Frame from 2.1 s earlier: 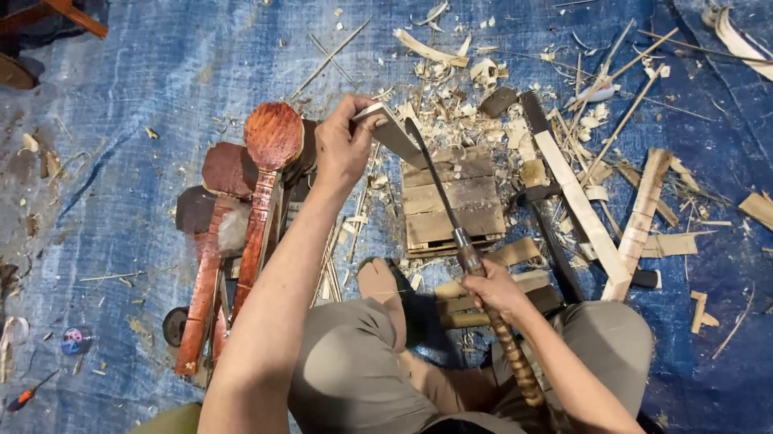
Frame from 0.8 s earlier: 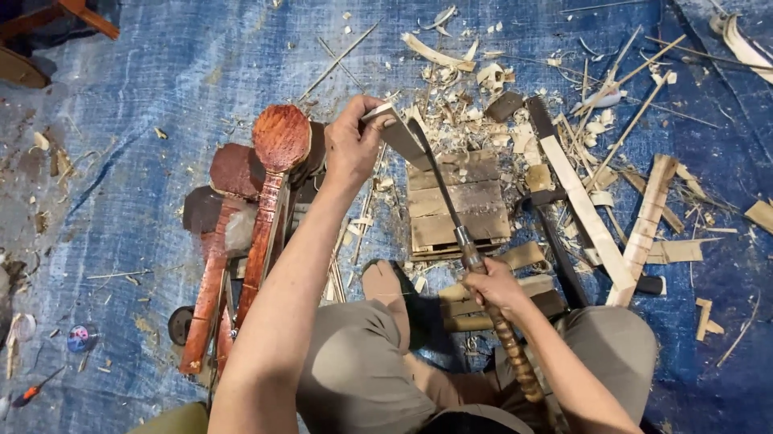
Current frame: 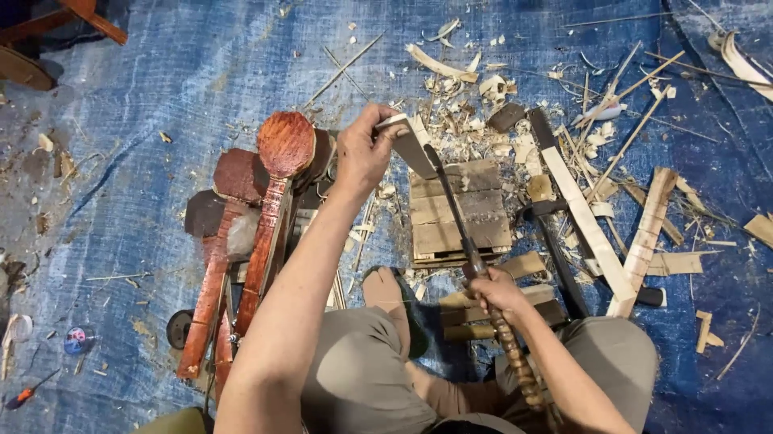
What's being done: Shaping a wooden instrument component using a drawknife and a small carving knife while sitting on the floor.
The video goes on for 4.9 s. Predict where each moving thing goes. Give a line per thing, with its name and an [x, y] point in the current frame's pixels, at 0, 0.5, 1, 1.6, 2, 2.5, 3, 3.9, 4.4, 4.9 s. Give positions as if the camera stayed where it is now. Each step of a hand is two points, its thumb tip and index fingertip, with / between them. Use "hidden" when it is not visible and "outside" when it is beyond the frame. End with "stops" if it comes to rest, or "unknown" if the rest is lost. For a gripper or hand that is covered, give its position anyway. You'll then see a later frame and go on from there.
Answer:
left hand: [404, 123]/[399, 118] [399, 120]/[395, 116] [404, 123]/[400, 118] [404, 119]/[403, 116] [410, 126]/[407, 120] [408, 119]/[407, 113] [410, 113]/[406, 106] [421, 113]/[421, 106] [419, 113]/[417, 107] [412, 112]/[409, 105]

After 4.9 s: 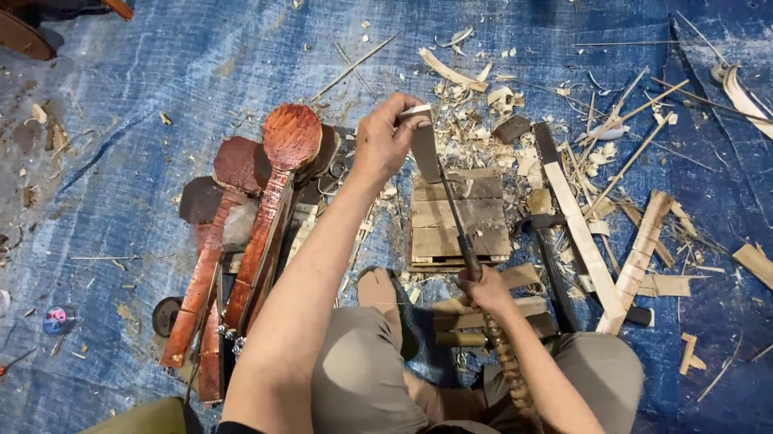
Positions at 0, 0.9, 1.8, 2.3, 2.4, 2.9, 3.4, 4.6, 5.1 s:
long hooked knife with ridged wooden handle: [475, 274] [474, 274] [475, 271] [474, 274] [475, 272] [477, 277] [475, 273] [474, 274] [506, 253]
left hand: [427, 115]/[424, 107] [432, 120]/[430, 113] [425, 115]/[424, 110] [430, 119]/[427, 112] [422, 116]/[420, 111] [428, 123]/[428, 113] [427, 121]/[425, 114] [408, 114]/[404, 106] [402, 107]/[399, 103]
right hand: [458, 283]/[462, 280] [457, 285]/[463, 284] [462, 286]/[466, 283] [459, 288]/[463, 286] [462, 287]/[464, 283] [465, 293]/[467, 290] [465, 289]/[467, 287] [466, 290]/[464, 290] [488, 262]/[495, 264]

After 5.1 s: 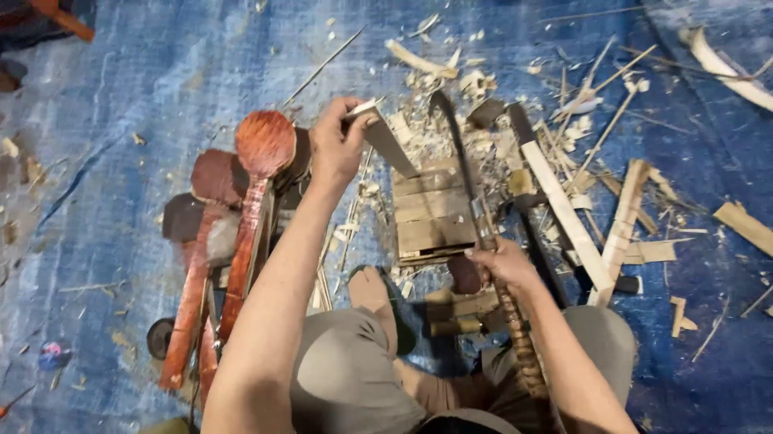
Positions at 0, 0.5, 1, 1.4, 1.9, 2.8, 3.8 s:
pale flat wooden slat: [386, 141] [399, 151] [402, 174] [400, 172] [398, 175] [398, 175] [392, 179]
long hooked knife with ridged wooden handle: [489, 245] [587, 291] [503, 264] [470, 286] [481, 286] [467, 301] [462, 300]
left hand: [369, 111]/[366, 107] [386, 120]/[382, 113] [383, 138]/[381, 131] [371, 147]/[375, 134] [363, 156]/[365, 143] [377, 159]/[367, 154] [375, 165]/[366, 157]
right hand: [472, 256]/[479, 257] outside [473, 276]/[485, 264] [458, 314]/[463, 300] [461, 310]/[469, 304] [457, 321]/[458, 306] [453, 329]/[455, 320]

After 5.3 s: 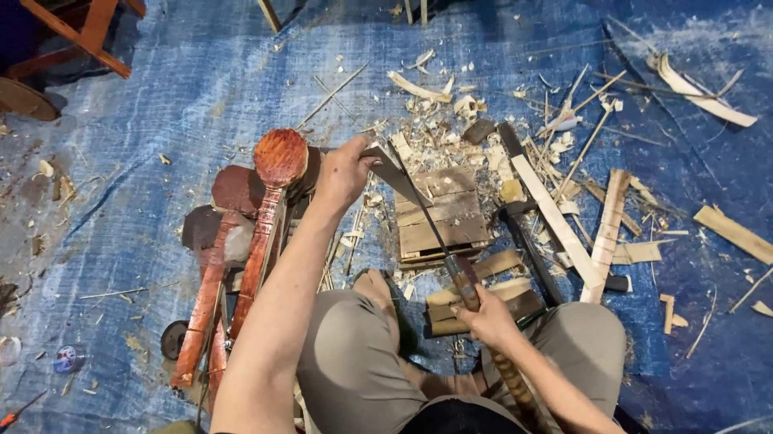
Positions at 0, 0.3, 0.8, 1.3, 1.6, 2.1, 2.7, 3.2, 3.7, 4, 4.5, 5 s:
pale flat wooden slat: [395, 175] [394, 173] [384, 173] [413, 189] [401, 186] [406, 197] [385, 198] [409, 203] [402, 201] [398, 205] [408, 248] [394, 226]
long hooked knife with ridged wooden handle: [465, 287] [466, 284] [507, 283] [549, 333] stops
left hand: [373, 161]/[371, 151] [377, 159]/[372, 149] [352, 137]/[354, 123] [354, 106]/[356, 100] [354, 130]/[352, 120] [358, 131]/[357, 129] [316, 115]/[339, 110] [355, 111]/[370, 121] [359, 109]/[374, 118] [385, 114]/[397, 130] [394, 114]/[415, 126] [349, 107]/[380, 117]
right hand: [456, 311]/[458, 302] [465, 310]/[467, 298] [498, 300]/[514, 294] [495, 245]/[502, 217] [589, 309]/[593, 302] outside [605, 324]/[607, 316] [422, 207]/[422, 194] [417, 208]/[426, 198] [412, 219]/[408, 224] [415, 250]/[417, 257] [429, 229]/[434, 231]

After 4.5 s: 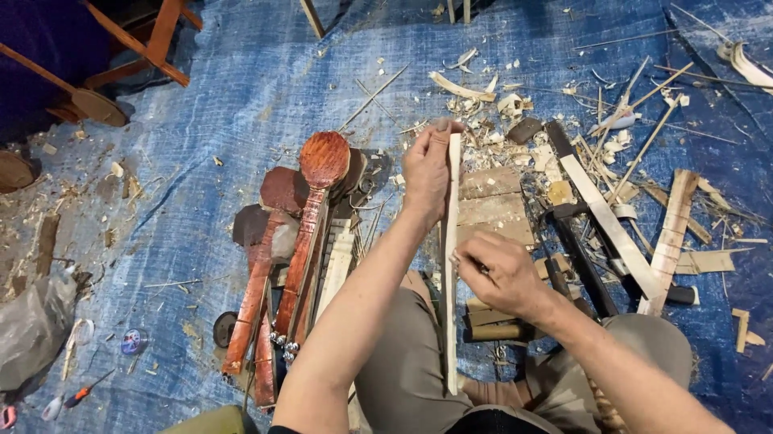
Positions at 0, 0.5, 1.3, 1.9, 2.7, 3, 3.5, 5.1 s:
pale flat wooden slat: [451, 253] [437, 230] [421, 202] [457, 207] [441, 190] [445, 196] [440, 195] [451, 180]
left hand: [442, 117]/[461, 129] [396, 110]/[427, 120] [358, 103]/[389, 109] [475, 115]/[442, 126] [429, 98]/[404, 106] [455, 114]/[424, 115] [440, 115]/[421, 117] [415, 109]/[438, 115]
right hand: [458, 255]/[459, 263] [473, 234]/[478, 237] [469, 302]/[477, 301] [474, 212]/[472, 216] [521, 215]/[518, 213] [467, 218]/[467, 217] [472, 222]/[467, 215] [504, 258]/[500, 260]

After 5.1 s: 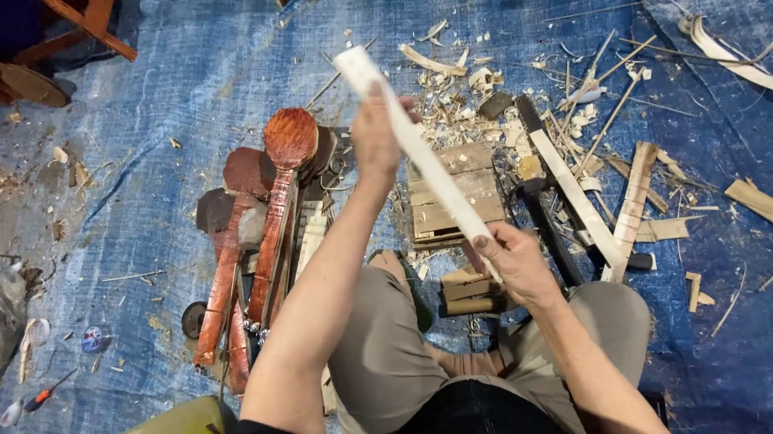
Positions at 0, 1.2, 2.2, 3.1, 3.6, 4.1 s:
pale flat wooden slat: [419, 157] [454, 222] [454, 222] [456, 232] [472, 80] [433, 66]
left hand: [378, 81]/[404, 89] [353, 324]/[367, 330] [507, 433]/outside [442, 178]/[438, 183] [470, 178]/[464, 176] [406, 124]/[410, 129]
right hand: [475, 233]/[471, 235] [492, 275]/[500, 260] [509, 300]/[510, 295] [469, 279]/[468, 274] [462, 214]/[465, 198] [610, 284]/[619, 283]

